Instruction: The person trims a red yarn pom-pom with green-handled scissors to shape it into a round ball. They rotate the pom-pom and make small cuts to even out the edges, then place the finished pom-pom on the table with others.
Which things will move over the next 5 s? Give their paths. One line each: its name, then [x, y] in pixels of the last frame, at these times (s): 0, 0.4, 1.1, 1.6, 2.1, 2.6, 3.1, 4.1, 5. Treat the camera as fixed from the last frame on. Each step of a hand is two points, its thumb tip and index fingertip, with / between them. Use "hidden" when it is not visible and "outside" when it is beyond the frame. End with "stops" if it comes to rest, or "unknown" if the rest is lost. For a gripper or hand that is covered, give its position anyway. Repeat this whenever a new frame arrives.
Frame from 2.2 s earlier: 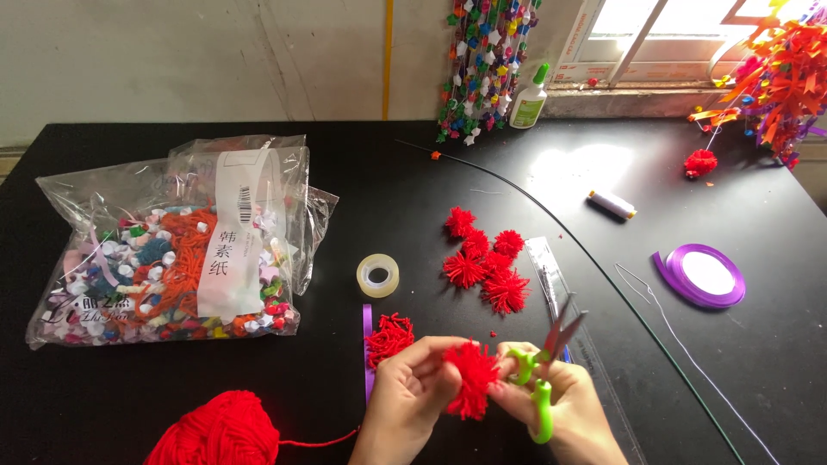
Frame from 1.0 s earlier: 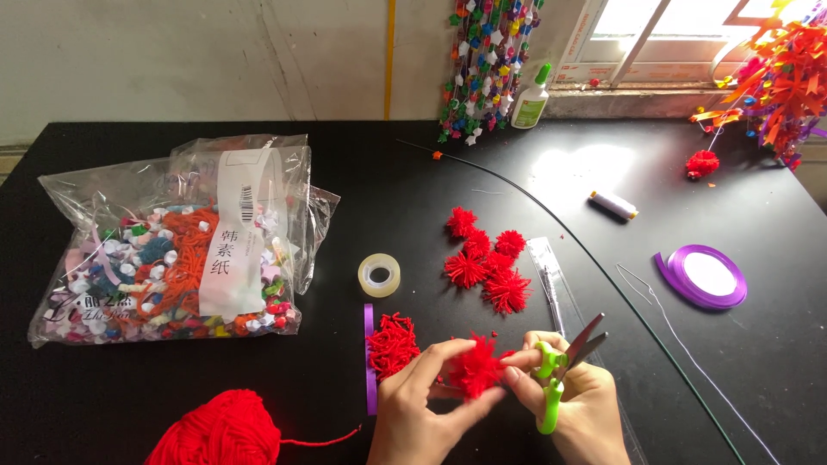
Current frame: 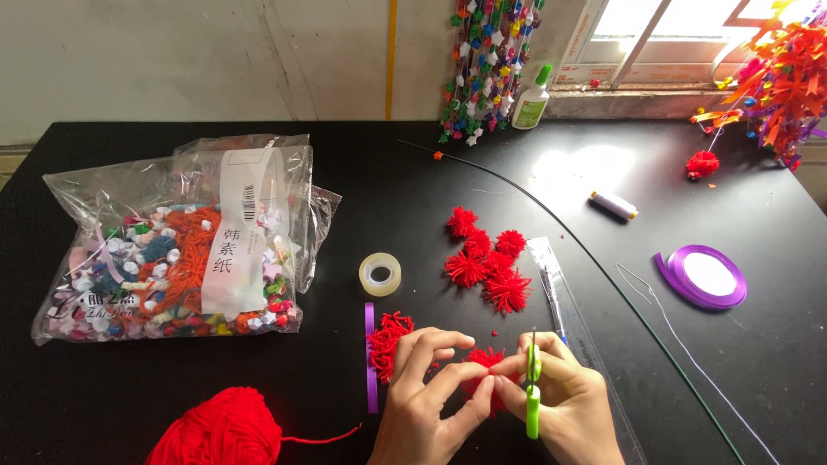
green-handled scissors: [532, 377] [537, 374] [574, 357] [596, 351] [575, 362] [569, 365] [565, 376] [546, 372] [580, 350]
red yarn pom-pom: [486, 375] [484, 387] [491, 367] [512, 379] [498, 389] [498, 393] [488, 383] [490, 386] [494, 366]
left hand: [488, 379]/[485, 379] [484, 382]/[480, 387] [473, 365]/[474, 369] [489, 380]/[483, 336] [491, 386]/[479, 358] [493, 389]/[490, 379] [482, 373]/[482, 377] [487, 379]/[484, 382] [511, 405]/[486, 338]
right hand: [493, 387]/[493, 374] [494, 389]/[498, 385] [515, 372]/[515, 370] [526, 372]/[527, 366] [509, 378]/[512, 378] [506, 379]/[506, 379] [507, 377]/[507, 373] [504, 378]/[504, 375] [517, 362]/[518, 359]

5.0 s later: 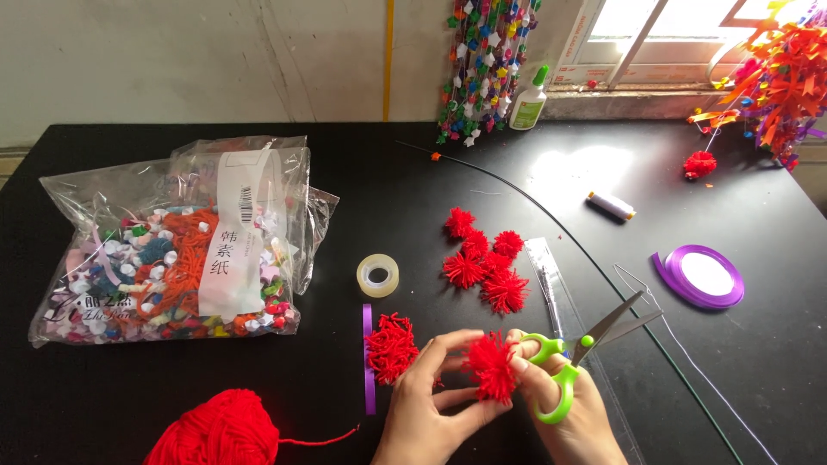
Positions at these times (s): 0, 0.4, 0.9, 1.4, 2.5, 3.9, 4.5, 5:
green-handled scissors: [579, 350] [587, 356] [546, 359] [507, 371] [570, 346] [685, 306] [633, 301] [542, 396]
red yarn pom-pom: [492, 367] [491, 367] [445, 340] [423, 333] [466, 392] [419, 294] [444, 248] [436, 248]
left hand: [509, 406]/[484, 338] [486, 382]/[477, 367] [442, 348]/[432, 341] [394, 320]/[426, 298] [448, 362]/[443, 316] [446, 302]/[433, 267] [465, 282]/[465, 249] [473, 265]/[468, 269]
right hand: [515, 363]/[517, 360] [518, 365]/[514, 362] [499, 382]/[480, 398] [494, 410]/[473, 443] [580, 381]/[517, 416] [653, 323]/[597, 355] [600, 333]/[562, 368] [548, 431]/[586, 435]

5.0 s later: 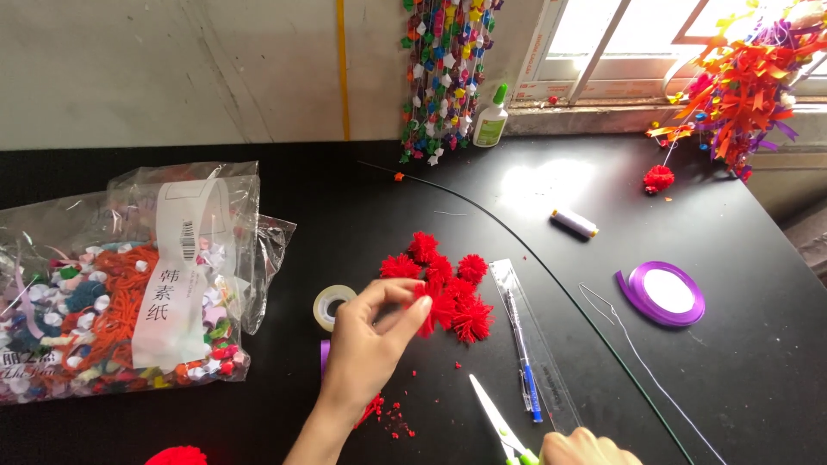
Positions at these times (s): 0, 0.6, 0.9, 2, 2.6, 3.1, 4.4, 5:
green-handled scissors: [507, 437] [482, 418] [471, 376] stops
red yarn pom-pom: [433, 307] [424, 383] [413, 413] [414, 416] [412, 416] [298, 354] [421, 398] [424, 413]
left hand: [427, 306]/[422, 310] [426, 399]/[415, 352] [421, 437]/[410, 383] [413, 412]/[408, 401] [407, 412]/[408, 409] [277, 350]/[277, 345] [413, 388]/[419, 384] [422, 405]/[426, 400]
right hand: outside outside [463, 442]/[466, 437] [423, 411]/[419, 405] [419, 408]/[417, 419] [383, 380]/[416, 320] [439, 384]/[432, 368] [428, 394]/[423, 395]

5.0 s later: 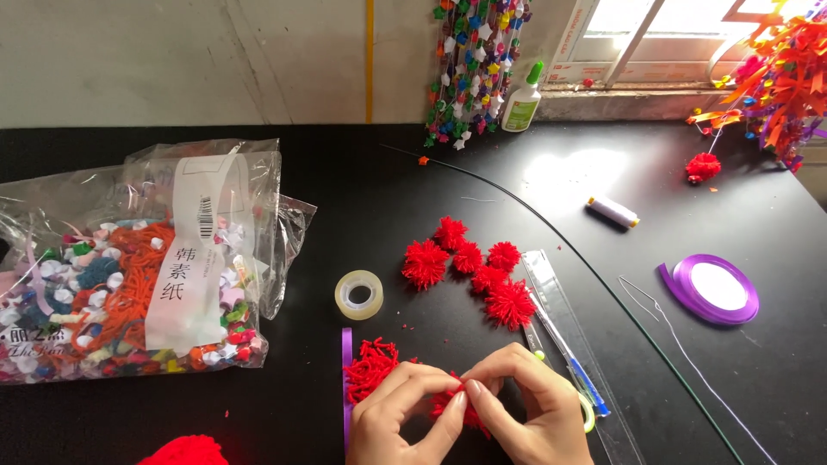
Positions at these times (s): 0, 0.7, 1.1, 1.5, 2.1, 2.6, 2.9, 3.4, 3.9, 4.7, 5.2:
red yarn pom-pom: [461, 406] [462, 403] [461, 401] [461, 400] [456, 400] [458, 393] [457, 397] [462, 391] stops
left hand: [461, 396]/[466, 391] [451, 392]/[457, 393] [460, 391]/[461, 392] [461, 388]/[462, 391] [458, 391]/[457, 397] [441, 383]/[447, 388] [463, 393]/[467, 388] [445, 381]/[450, 384] [456, 387]/[458, 387] stops
right hand: [468, 385]/[463, 385] [469, 380]/[458, 371] [467, 389]/[466, 385] [468, 388]/[469, 388] [473, 391]/[477, 399] [479, 388]/[479, 393] [470, 388]/[470, 393] [481, 384]/[482, 389] [471, 392]/[478, 397] [472, 388]/[468, 384] [468, 391]/[470, 386]

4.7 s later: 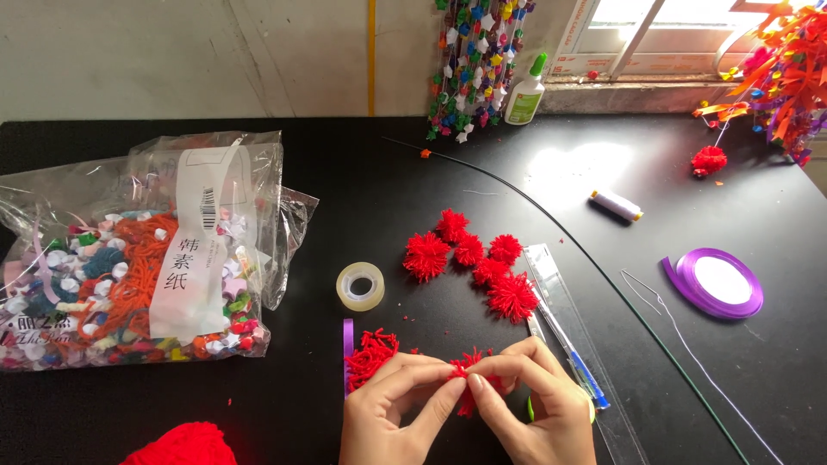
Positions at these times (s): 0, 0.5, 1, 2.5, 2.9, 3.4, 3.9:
left hand: [462, 384]/[462, 376] [459, 382]/[459, 378] [462, 387]/[465, 373] [459, 385]/[460, 387] [466, 387]/[467, 387] [468, 388]/[467, 391] [457, 392]/[458, 396]
right hand: [471, 379]/[467, 375] [467, 382]/[469, 377] [474, 383]/[475, 387] [472, 384]/[470, 383] [476, 385]/[478, 386] stops

